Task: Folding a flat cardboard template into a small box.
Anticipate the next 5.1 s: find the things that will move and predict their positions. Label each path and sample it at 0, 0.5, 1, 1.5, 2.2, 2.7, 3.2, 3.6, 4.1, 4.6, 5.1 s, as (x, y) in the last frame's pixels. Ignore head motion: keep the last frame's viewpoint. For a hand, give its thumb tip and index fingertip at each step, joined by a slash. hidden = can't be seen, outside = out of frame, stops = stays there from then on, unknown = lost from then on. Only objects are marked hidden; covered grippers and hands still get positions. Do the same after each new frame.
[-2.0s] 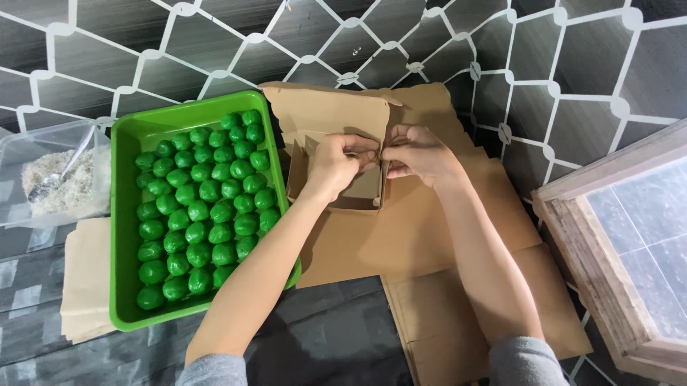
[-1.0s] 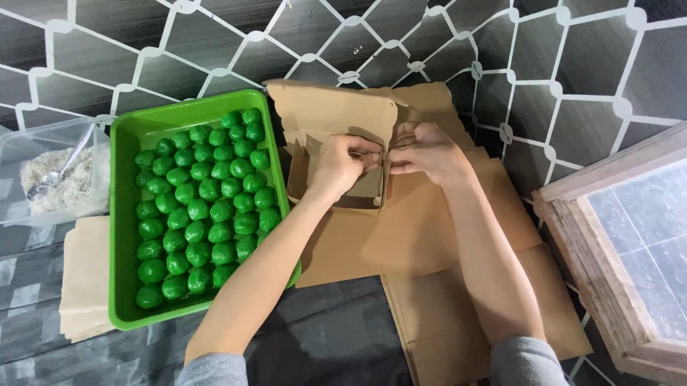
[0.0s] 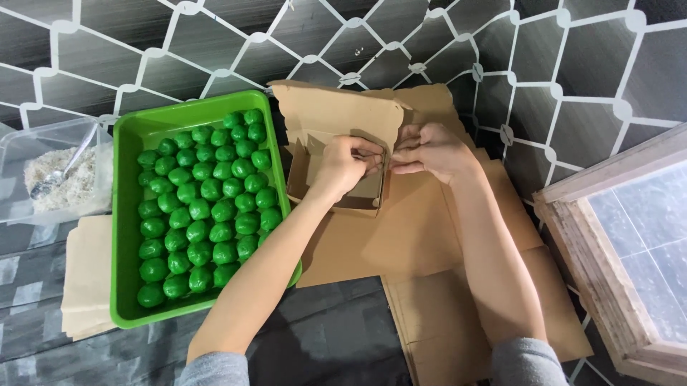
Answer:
brown cardboard box with lid: (337, 147) (338, 146) (345, 144) (365, 138) (352, 152) (362, 153) (357, 138) (356, 129) (342, 121) (341, 135) (341, 129)
left hand: (382, 159)/(382, 151) (378, 161)/(379, 153) (377, 175)/(383, 166) (331, 148)/(298, 150) (313, 162)/(306, 149) (309, 161)/(297, 158) (298, 159)/(296, 145) (298, 164)/(297, 157) (294, 136)/(285, 104) (294, 133)/(278, 123) (316, 146)/(300, 129)
right hand: (390, 155)/(390, 149) (384, 159)/(387, 151) (375, 155)/(395, 161) (402, 135)/(414, 140) (356, 132)/(343, 114) (311, 149)/(284, 152) (320, 131)/(311, 139) (321, 125)/(314, 131) (298, 114)/(286, 123) (288, 129)/(306, 145) (313, 112)/(318, 119)

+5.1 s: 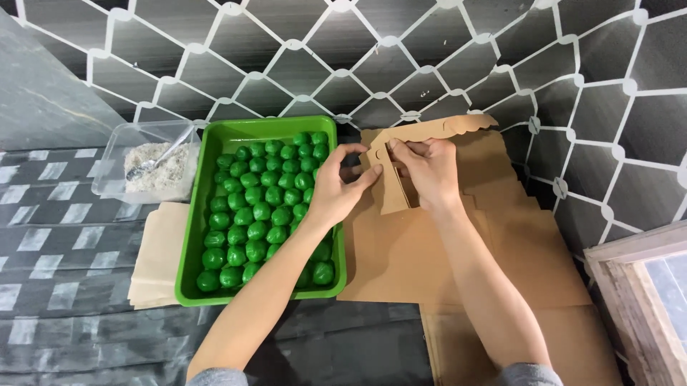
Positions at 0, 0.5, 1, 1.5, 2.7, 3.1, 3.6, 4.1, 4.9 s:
left hand: (383, 170)/(369, 154) (356, 159)/(358, 162) (387, 173)/(367, 155) (372, 171)/(355, 157) (363, 179)/(362, 168) (362, 180)/(366, 169) (363, 177)/(360, 167) (366, 177)/(363, 168) (363, 181)/(367, 169)
right hand: (387, 141)/(388, 148) (380, 163)/(385, 155) (374, 153)/(379, 145) (377, 157)/(379, 154) (364, 163)/(365, 170) (375, 168)/(383, 180) (371, 173)/(371, 177) (374, 167)/(375, 170) (372, 169)/(370, 166)

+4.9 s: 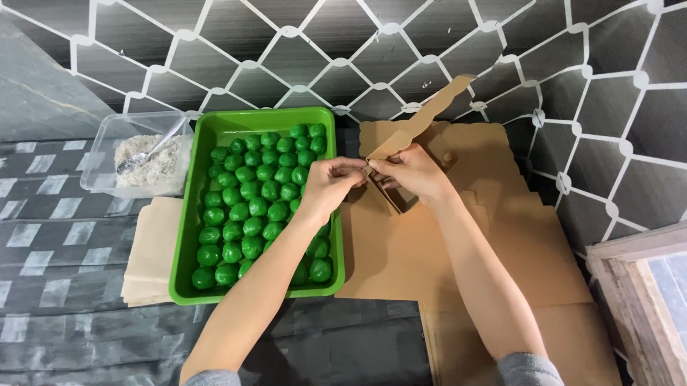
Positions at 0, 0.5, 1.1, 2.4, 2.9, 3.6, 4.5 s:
brown cardboard box with lid: (410, 150) (409, 151) (417, 158) (405, 151) (409, 168) (427, 183) (423, 177)
left hand: (362, 176)/(367, 163) (368, 170)/(363, 164) (361, 178)/(363, 173) (373, 170)/(359, 170) (356, 141)/(350, 152) (369, 149)/(375, 147) (367, 150)/(367, 144)
right hand: (372, 163)/(370, 160) (371, 167)/(371, 165) (380, 171)/(372, 162) (438, 134)/(460, 112) (461, 124)/(461, 99) (383, 146)/(370, 143) (385, 147)/(381, 139)

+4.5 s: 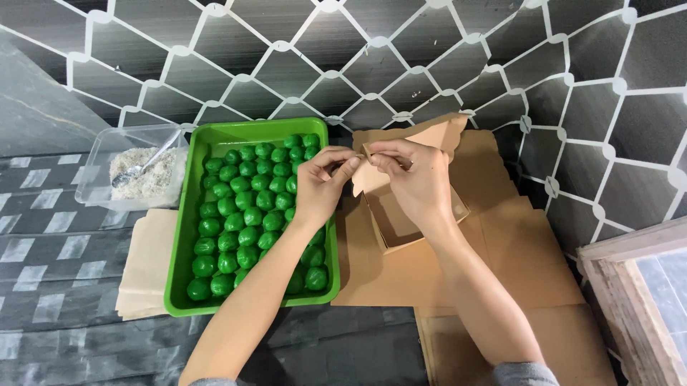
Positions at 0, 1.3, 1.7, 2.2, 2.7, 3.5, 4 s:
brown cardboard box with lid: (413, 184) (416, 185) (414, 183) (415, 183) (419, 171) (413, 201) (397, 195)
left hand: (358, 159)/(358, 154) (361, 161)/(362, 158) (364, 166)/(360, 161) (364, 164)/(357, 162) (364, 163)/(355, 143) (355, 159)/(359, 154) (433, 181)/(446, 145)
right hand: (376, 157)/(371, 149) (373, 158)/(370, 153) (375, 159)/(368, 153) (370, 161)/(366, 154) (379, 163)/(362, 146) (460, 152)/(444, 131) (458, 166)/(436, 144)

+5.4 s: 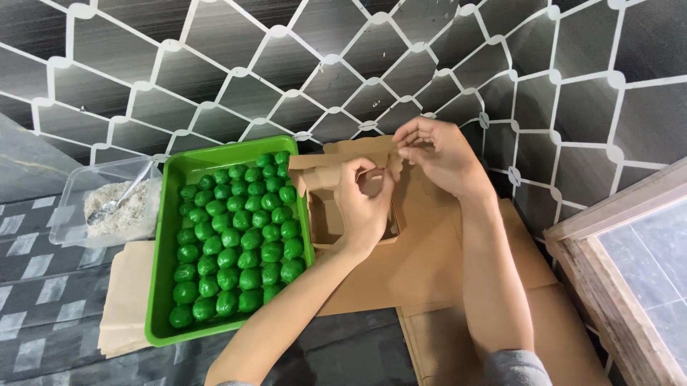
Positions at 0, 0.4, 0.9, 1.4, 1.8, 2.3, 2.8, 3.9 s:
brown cardboard box with lid: (347, 195) (345, 192) (347, 192) (349, 194) (351, 193) (346, 192) (348, 193) (376, 195)
left hand: (385, 171)/(373, 170) (387, 165)/(378, 159) (387, 166)/(389, 165) (389, 165)/(390, 160) (388, 157)/(390, 159) (383, 155)/(382, 161) (386, 154)/(388, 160) (344, 163)/(320, 127)
right hand: (403, 151)/(394, 141) (398, 160)/(393, 143) (401, 166)/(394, 145) (395, 166)/(395, 147) (397, 171)/(389, 145) (400, 154)/(383, 133) (395, 163)/(387, 138) (417, 146)/(406, 119)

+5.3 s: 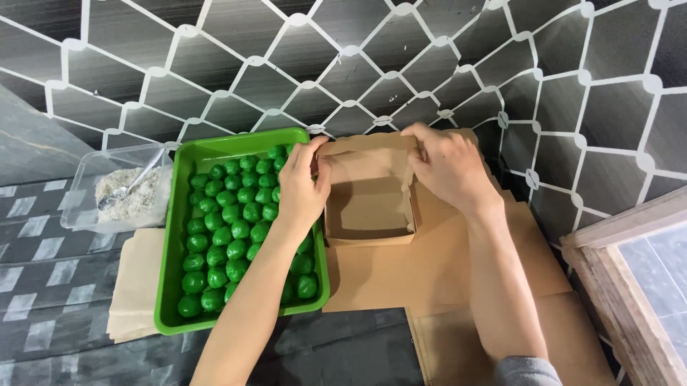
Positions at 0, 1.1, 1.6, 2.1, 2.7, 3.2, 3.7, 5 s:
brown cardboard box with lid: (368, 193) (383, 192) (378, 196) (377, 196) (385, 200) (385, 200) (394, 201) (387, 193)
beige paper liner sheet: (136, 283) (136, 283) (136, 283) (145, 270) (119, 269) (312, 190) (413, 179) (384, 216)
left hand: (317, 159)/(327, 139) (357, 177)/(331, 134) (133, 256)/(120, 252) (123, 292)/(119, 257) (85, 257)/(93, 263) (262, 201)/(273, 197) (356, 214)/(345, 198) (352, 222)/(345, 215)
right hand: (419, 151)/(407, 136) (418, 150)/(413, 116) (419, 168)/(412, 119) (413, 165)/(405, 122) (425, 159)/(420, 117) (429, 205)/(380, 144) (453, 169)/(443, 159) (409, 197)/(410, 207)

